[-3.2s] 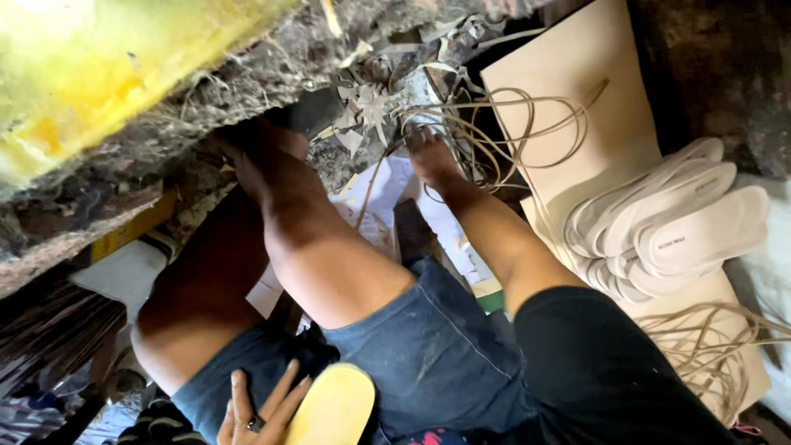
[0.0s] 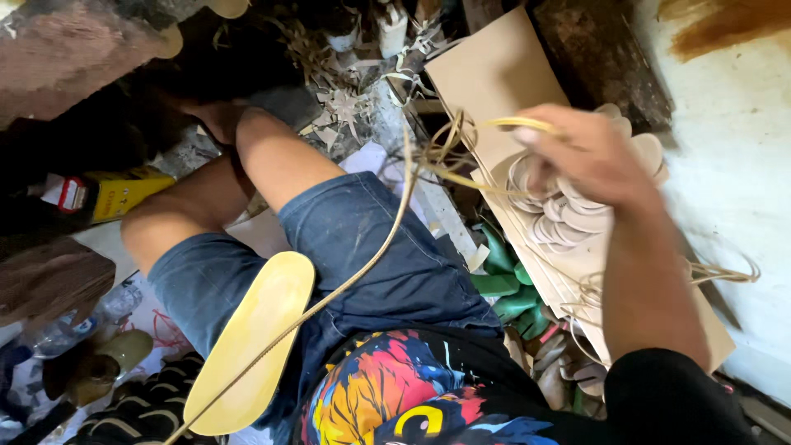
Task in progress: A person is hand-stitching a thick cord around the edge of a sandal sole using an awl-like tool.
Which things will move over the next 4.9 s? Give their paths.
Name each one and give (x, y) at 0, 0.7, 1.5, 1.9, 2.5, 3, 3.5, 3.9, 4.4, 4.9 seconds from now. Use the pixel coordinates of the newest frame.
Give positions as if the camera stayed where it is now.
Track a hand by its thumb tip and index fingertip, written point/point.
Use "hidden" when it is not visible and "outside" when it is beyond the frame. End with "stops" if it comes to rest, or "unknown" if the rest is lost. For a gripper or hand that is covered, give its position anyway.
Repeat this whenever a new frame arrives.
long tan trim cord: (414, 173) (344, 193) (193, 302) (309, 201) (313, 296) (326, 169) (247, 181) (298, 153) (312, 148) (273, 149)
right hand: (529, 135)/(508, 124) (445, 198)/(387, 184) (390, 280)/(375, 287) (470, 184)/(466, 176) (187, 174)/(164, 135) (259, 231)/(242, 203) outside outside outside outside

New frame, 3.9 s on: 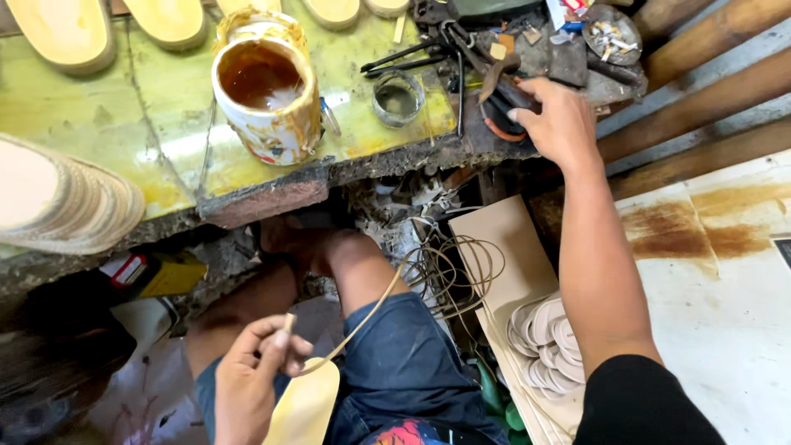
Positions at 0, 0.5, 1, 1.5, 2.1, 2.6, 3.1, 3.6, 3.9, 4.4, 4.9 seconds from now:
long tan trim cord: (389, 287) (392, 282) (391, 287) (388, 278) (384, 280) (386, 283) (388, 292) (383, 303) (379, 306) (380, 304) (383, 298)
orange-handled scissors: (492, 99) (492, 99) (497, 103) (397, 324) (376, 321) (383, 319) (511, 125) (488, 114) stops
dark metal hammer: (534, 105) (564, 81) (554, 108) stops
small blue-handled awl-like tool: (330, 117) (330, 117) (330, 117) (330, 117) (330, 117) (330, 117) (330, 117) (330, 117) (329, 121) (371, 169) (457, 112)
left hand: (282, 334)/(293, 322) (306, 344)/(315, 337) (337, 306)/(337, 306) (346, 299)/(346, 284) (340, 306)/(342, 289) (338, 302)/(340, 287) (326, 310)/(327, 300) (315, 313)/(313, 306) (318, 320)/(318, 314) (322, 307)/(319, 297) (301, 300)/(297, 291)
right hand: (515, 112)/(523, 84) (544, 77)/(557, 60) (506, 109)/(511, 84) (389, 342)/(375, 330) (366, 337)/(372, 327) (375, 335)/(384, 333) (502, 131)/(522, 126) (379, 140)/(372, 133) (348, 126)/(340, 125) (385, 191)/(381, 163) (460, 122)/(453, 107)

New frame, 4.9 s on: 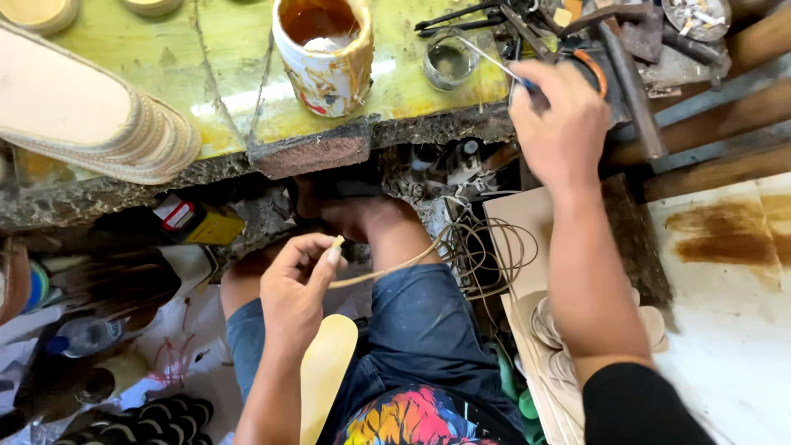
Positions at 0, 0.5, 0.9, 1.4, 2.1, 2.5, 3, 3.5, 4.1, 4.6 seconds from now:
long tan trim cord: (414, 260) (405, 259) (389, 262) (387, 266) (384, 267) (383, 268) (387, 261) (372, 273) (359, 263) (361, 265)
small blue-handled awl-like tool: (513, 75) (476, 123) (399, 236) (393, 241) (390, 240) (391, 244) (436, 48) outside (361, 244) (357, 242)
left hand: (336, 251)/(332, 242) (333, 241)/(333, 231) (337, 245)/(336, 235) (330, 249)/(332, 238) (331, 251)/(336, 239) (329, 251)/(334, 240) (300, 257)/(305, 244) (264, 273)/(261, 261) (304, 264)/(297, 250) (305, 267)/(299, 253)
right hand: (514, 87)/(509, 70) (495, 132)/(485, 127) (411, 242)/(406, 232) (401, 246)/(396, 235) (399, 243)/(394, 236) (401, 248)/(396, 242) (426, 42)/(426, 60) (438, 5)/(437, 6) (375, 242)/(371, 234) (367, 242)/(363, 236)

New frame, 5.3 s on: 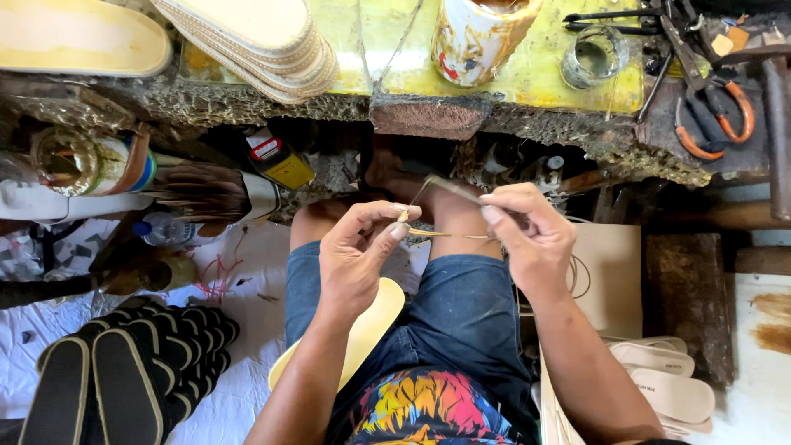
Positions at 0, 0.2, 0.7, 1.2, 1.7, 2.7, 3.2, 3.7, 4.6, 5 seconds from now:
long tan trim cord: (460, 235) (468, 241) (458, 250) (424, 221) (599, 235) (477, 298) (470, 280) (469, 285) (472, 271) (473, 270)
yellow and cream sandal sole: (358, 334) (358, 334) (358, 334) (358, 334) (346, 340) (412, 247) (425, 241) stops
small blue-handled awl-like tool: (476, 199) (554, 161) (506, 90) (506, 90) hidden hidden hidden hidden hidden hidden
left hand: (407, 227)/(401, 211) (404, 229)/(391, 212) (405, 221)/(390, 211) (420, 228)/(403, 203) (374, 330)/(354, 287) (403, 218)/(392, 210) (428, 215)/(399, 194) (432, 217)/(403, 196) (443, 215)/(408, 192) (442, 214)/(409, 193)
right hand: (490, 207)/(486, 200) (566, 172)/(565, 158) (513, 111)/(511, 103) (437, 245)/(428, 243) (601, 249)/(575, 243) (481, 310)/(475, 293) (477, 288)/(470, 274) (472, 290)/(464, 276) (478, 278)/(471, 258) (479, 278)/(472, 259)

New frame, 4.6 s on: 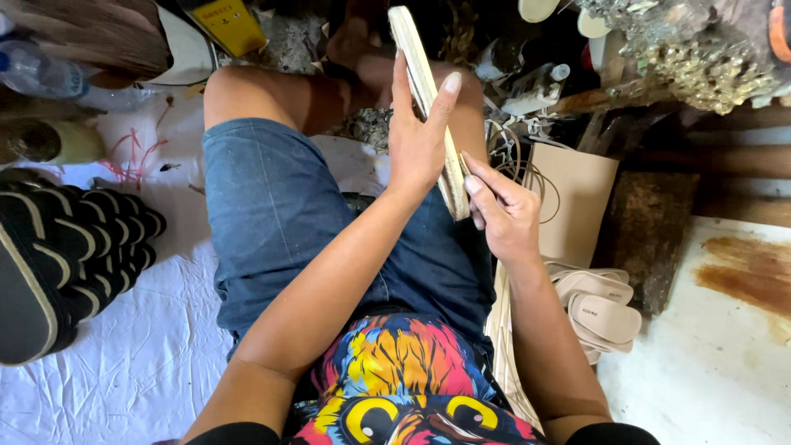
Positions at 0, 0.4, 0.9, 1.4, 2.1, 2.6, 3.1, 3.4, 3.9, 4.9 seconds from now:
long tan trim cord: (467, 173) (466, 172) (469, 172) (471, 166) (463, 171) (494, 182) (445, 177) (444, 182) (446, 190) (466, 185)
yellow and cream sandal sole: (428, 114) (428, 117) (435, 119) (433, 118) (428, 117) (401, 167) (367, 193) stops
left hand: (453, 82)/(401, 52) (452, 82)/(402, 55) (454, 83)/(405, 57) (449, 82)/(399, 55) (445, 82)/(391, 60) (347, 174)/(236, 110) (408, 201)/(414, 173) (410, 199)/(417, 177) (409, 202)/(417, 184) (430, 202)/(442, 180)
right hand: (473, 181)/(468, 157) (472, 182)/(466, 160) (476, 183)/(469, 163) (477, 178)/(471, 157) (473, 178)/(460, 160) (461, 196)/(454, 164) (458, 175)/(451, 177) (464, 180)/(454, 184) (464, 192)/(451, 190) (490, 191)/(483, 183)

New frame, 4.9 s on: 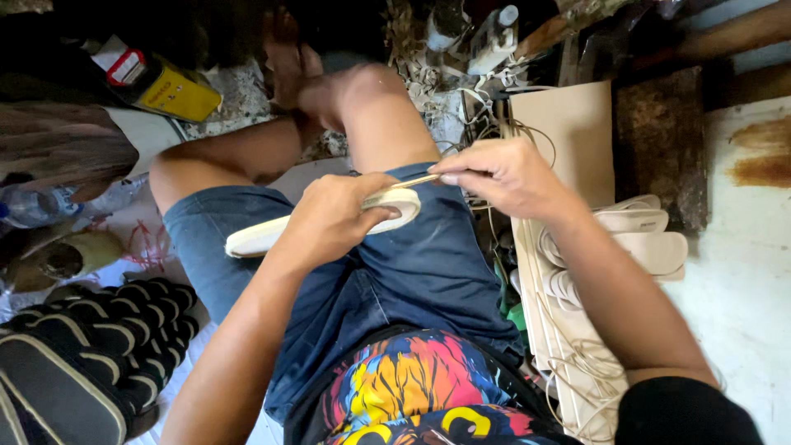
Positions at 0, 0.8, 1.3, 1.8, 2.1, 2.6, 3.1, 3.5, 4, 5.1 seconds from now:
long tan trim cord: (420, 180) (417, 144) (389, 173) (381, 182) (372, 188) (347, 186) (355, 185) (357, 165) (430, 151) (373, 158)
yellow and cream sandal sole: (324, 224) (385, 209) (361, 235) (357, 245) (352, 251) (338, 255) (346, 252) (348, 241) (388, 211) (352, 225)
left hand: (391, 210)/(397, 183) (404, 194)/(403, 154) (380, 212)/(371, 174) (373, 219)/(363, 177) (364, 224)/(351, 184) (334, 220)/(320, 175) (337, 219)/(324, 174) (348, 203)/(333, 157) (378, 228)/(355, 181) (352, 263)/(260, 180)
right hand: (445, 179)/(434, 174) (440, 138)/(429, 129) (412, 169)/(406, 168) (405, 179)/(394, 176) (392, 190)/(382, 187) (388, 192)/(361, 184) (403, 196)/(368, 185) (396, 209)/(377, 166) (436, 191)/(429, 148) (402, 203)/(388, 155)

